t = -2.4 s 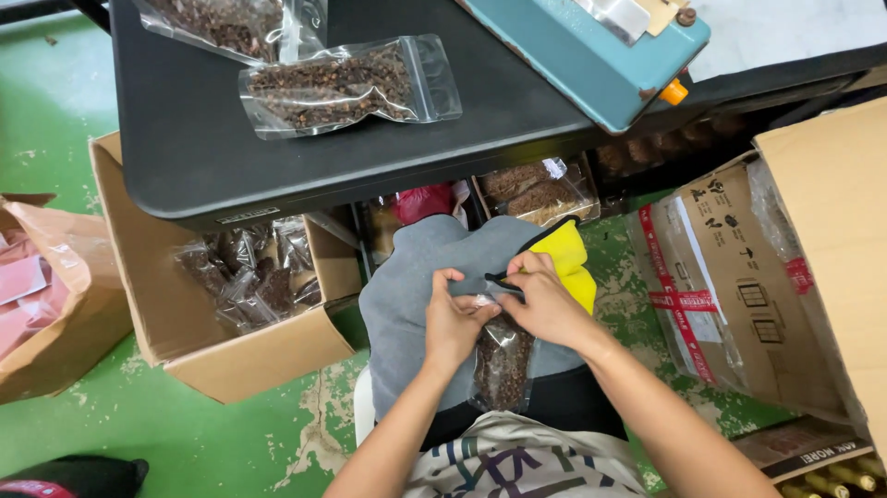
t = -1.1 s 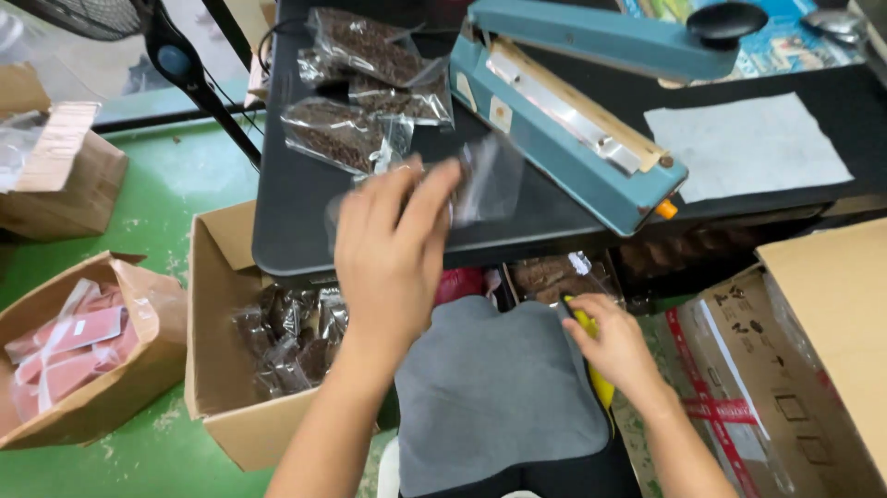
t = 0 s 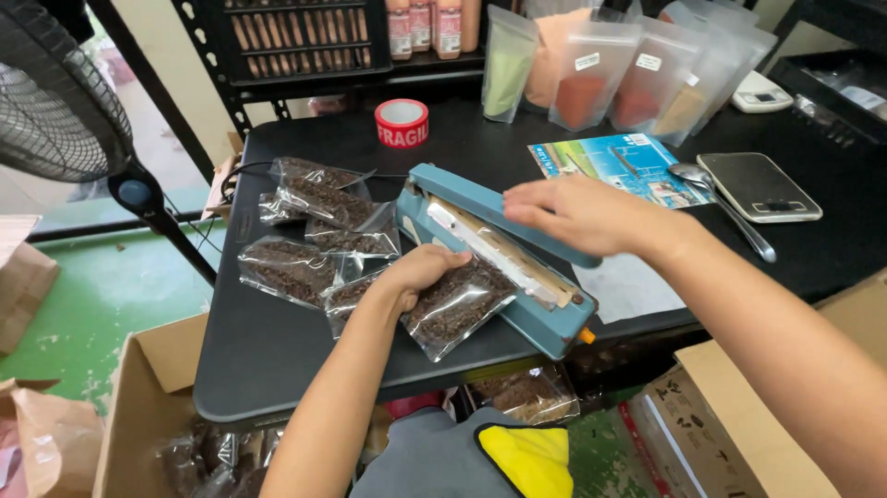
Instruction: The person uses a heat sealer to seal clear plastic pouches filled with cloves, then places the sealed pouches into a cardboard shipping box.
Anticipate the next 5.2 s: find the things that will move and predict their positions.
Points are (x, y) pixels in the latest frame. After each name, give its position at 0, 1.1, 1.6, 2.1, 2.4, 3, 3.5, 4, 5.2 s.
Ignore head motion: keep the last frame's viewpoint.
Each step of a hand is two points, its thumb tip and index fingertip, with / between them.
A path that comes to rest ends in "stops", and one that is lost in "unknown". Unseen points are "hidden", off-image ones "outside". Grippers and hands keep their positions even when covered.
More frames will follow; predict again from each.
clear pouch of cloves: (457, 302) (457, 300) (453, 298) (461, 300) (461, 300) (421, 314) stops
clear pouch of cloves: (353, 297) (353, 297) (353, 297) (353, 297) (353, 297) (346, 285) (323, 275) (465, 288) (463, 294)
left hand: (465, 253)/(461, 266) (468, 252)/(466, 268) (476, 253)/(466, 271) (473, 268)/(461, 279) (475, 268)/(462, 280) (430, 266)/(397, 254) (300, 325)/(290, 257) (456, 329)/(422, 279) (450, 336)/(419, 290)
right hand: (506, 202)/(504, 211) (510, 248)/(502, 229) (523, 249)/(505, 229) (532, 247)/(569, 284) (537, 244)/(575, 282) (544, 213)/(582, 244) (541, 211)/(584, 251) (513, 216)/(575, 254) (532, 259)/(560, 294)

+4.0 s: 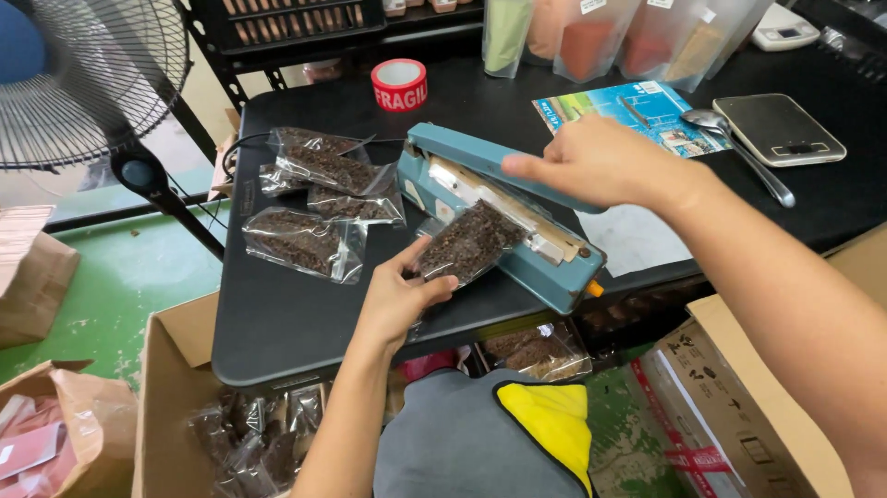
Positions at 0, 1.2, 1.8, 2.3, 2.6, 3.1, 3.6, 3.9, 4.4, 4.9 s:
teal heat sealer: (502, 214) (495, 210) (497, 209) (498, 209) (503, 210) (491, 198) stops
clear pouch of cloves: (423, 270) (423, 270) (423, 270) (423, 270) (410, 266) (78, 417) hidden hidden hidden hidden
clear pouch of cloves: (468, 243) (467, 250) (473, 254) (475, 257) (467, 267) (146, 353) hidden hidden hidden hidden
clear pouch of cloves: (302, 242) (302, 242) (302, 242) (302, 242) (302, 242) (302, 242) (280, 282) (373, 324) (477, 337) (604, 301)
left hand: (460, 281)/(426, 236) (455, 289)/(422, 247) (481, 319)/(439, 243) (439, 304)/(449, 252) (419, 311)/(435, 272) (188, 408)/(94, 402) (298, 352)/(232, 296) (388, 367)/(363, 333) (487, 367)/(455, 357) (597, 310)/(586, 300)
right hand: (513, 163)/(578, 199) (535, 209)/(565, 242) (547, 200)/(578, 238) (561, 190)/(590, 238) (562, 169)/(588, 205) (312, 355)/(303, 341) (327, 298)/(302, 267) (411, 242)/(403, 249) (481, 282)/(482, 256) (629, 249)/(646, 205)

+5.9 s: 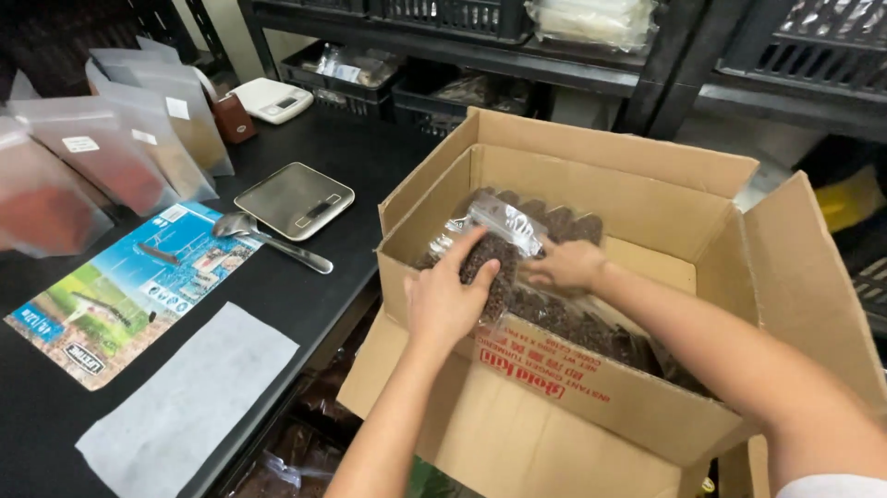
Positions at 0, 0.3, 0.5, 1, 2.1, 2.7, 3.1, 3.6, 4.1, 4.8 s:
clear pouch of cloves: (491, 260) (493, 255) (491, 257) (493, 254) (493, 257) (492, 255) (490, 255) (482, 273) outside outside
clear pouch of cloves: hidden hidden hidden hidden hidden hidden hidden (586, 240) outside outside
clear pouch of cloves: hidden hidden hidden hidden hidden hidden hidden (573, 206) outside outside
clear pouch of cloves: hidden hidden hidden hidden hidden hidden hidden (557, 170) (257, 459) outside
left hand: (499, 262)/(488, 230) (506, 264)/(485, 227) (504, 261)/(482, 226) (500, 260)/(480, 225) (499, 260)/(482, 227) (498, 260)/(479, 226) (499, 258)/(478, 225) (489, 276)/(466, 232) outside/(363, 497) outside
right hand: (525, 292)/(520, 276) (550, 275)/(525, 266) (547, 269)/(538, 268) (556, 262)/(557, 262) (542, 258)/(553, 250) (536, 249)/(544, 258) (552, 262)/(554, 264) (612, 227)/(572, 172) outside/(434, 393) outside

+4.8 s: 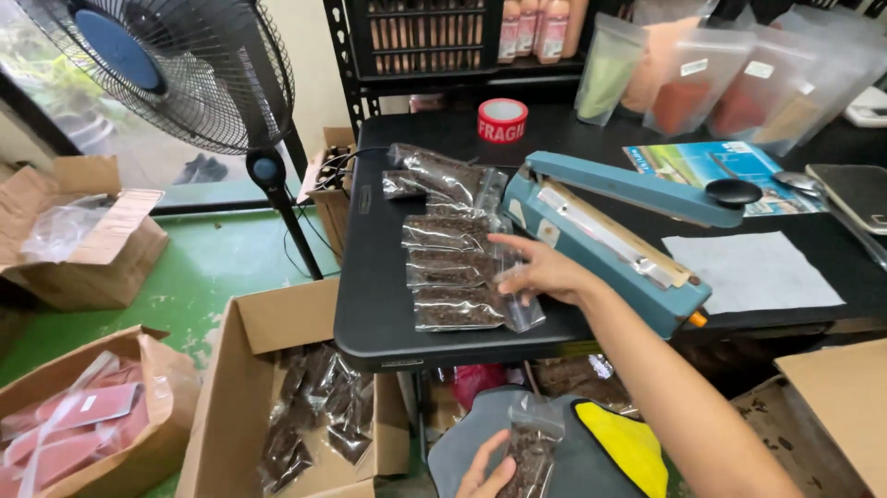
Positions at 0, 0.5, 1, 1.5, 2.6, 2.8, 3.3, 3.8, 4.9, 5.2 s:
clear pouch of cloves: (529, 454) (565, 413) (587, 314) (589, 271) (589, 273) (589, 273) (589, 274) (589, 274) (275, 469) hidden
clear pouch of cloves: (468, 307) (475, 307) (475, 307) (475, 307) (475, 307) (475, 307) (475, 307) (475, 307) (475, 307) (546, 317)
clear pouch of cloves: (455, 268) (496, 265) stops
clear pouch of cloves: (452, 235) (478, 235) stops
left hand: (513, 452)/(510, 431) (571, 427)/(528, 373) (576, 323)/(555, 285) (588, 259)/(560, 241) (591, 262)/(562, 244) (588, 263)/(561, 244) (587, 266)/(561, 247) (588, 267)/(561, 248) (453, 298)/(429, 328) (490, 313)/(479, 344)
right hand: (502, 292)/(487, 237) (592, 314)/(583, 282) (688, 174)/(699, 175) (650, 219)/(632, 206) (652, 237)/(634, 214) (655, 241)/(634, 217) (655, 243)/(634, 217) (655, 251)/(669, 253) (614, 196)/(655, 211) (661, 167)/(713, 220)

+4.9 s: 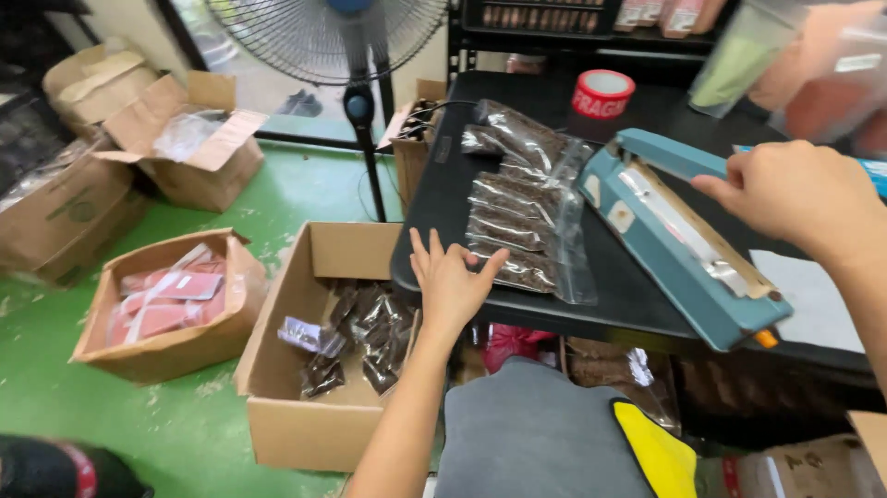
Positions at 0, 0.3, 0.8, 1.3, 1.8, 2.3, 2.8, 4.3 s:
clear pouch of cloves: (527, 271) (592, 287) (636, 255) (639, 248) stops
left hand: (505, 252)/(475, 276) (538, 272)/(520, 298) (597, 266)/(594, 291) (603, 266)/(602, 289) (604, 267)/(605, 288) (603, 268)/(605, 287) (603, 268)/(587, 292) (606, 274)/(623, 256)
right hand: (701, 182)/(746, 207) (765, 156)/(812, 226) (755, 170)/(836, 218) (732, 221)/(791, 270) (728, 230)/(779, 284) (728, 233)/(767, 286) (735, 248)/(777, 285) (763, 190)/(775, 231)

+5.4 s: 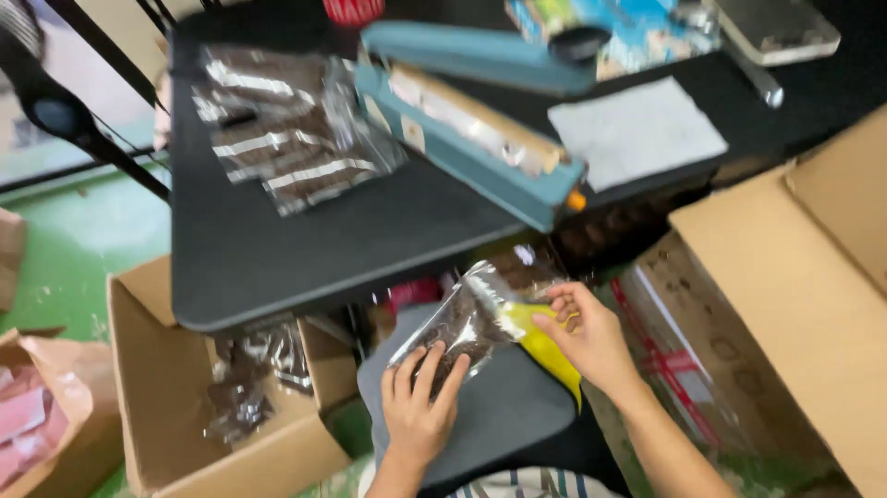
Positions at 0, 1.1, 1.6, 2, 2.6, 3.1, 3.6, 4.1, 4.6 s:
clear pouch of cloves: (457, 329) (496, 433) (498, 438) (501, 435) (504, 436) stops
left hand: (442, 381)/(466, 360) (494, 378)/(488, 386) (506, 383)/(506, 383) (509, 392)/(482, 365) (511, 391)/(485, 369) (507, 390)/(483, 371) (507, 394)/(485, 371) (508, 396)/(469, 351) (507, 395)/(466, 354)
right hand: (539, 318)/(548, 301) (500, 354)/(509, 376) (512, 396)/(524, 378) (514, 392)/(528, 384) (515, 390)/(521, 387) (500, 386)/(508, 387) (499, 389)/(504, 392) (493, 386)/(479, 387) (480, 388)/(493, 369)

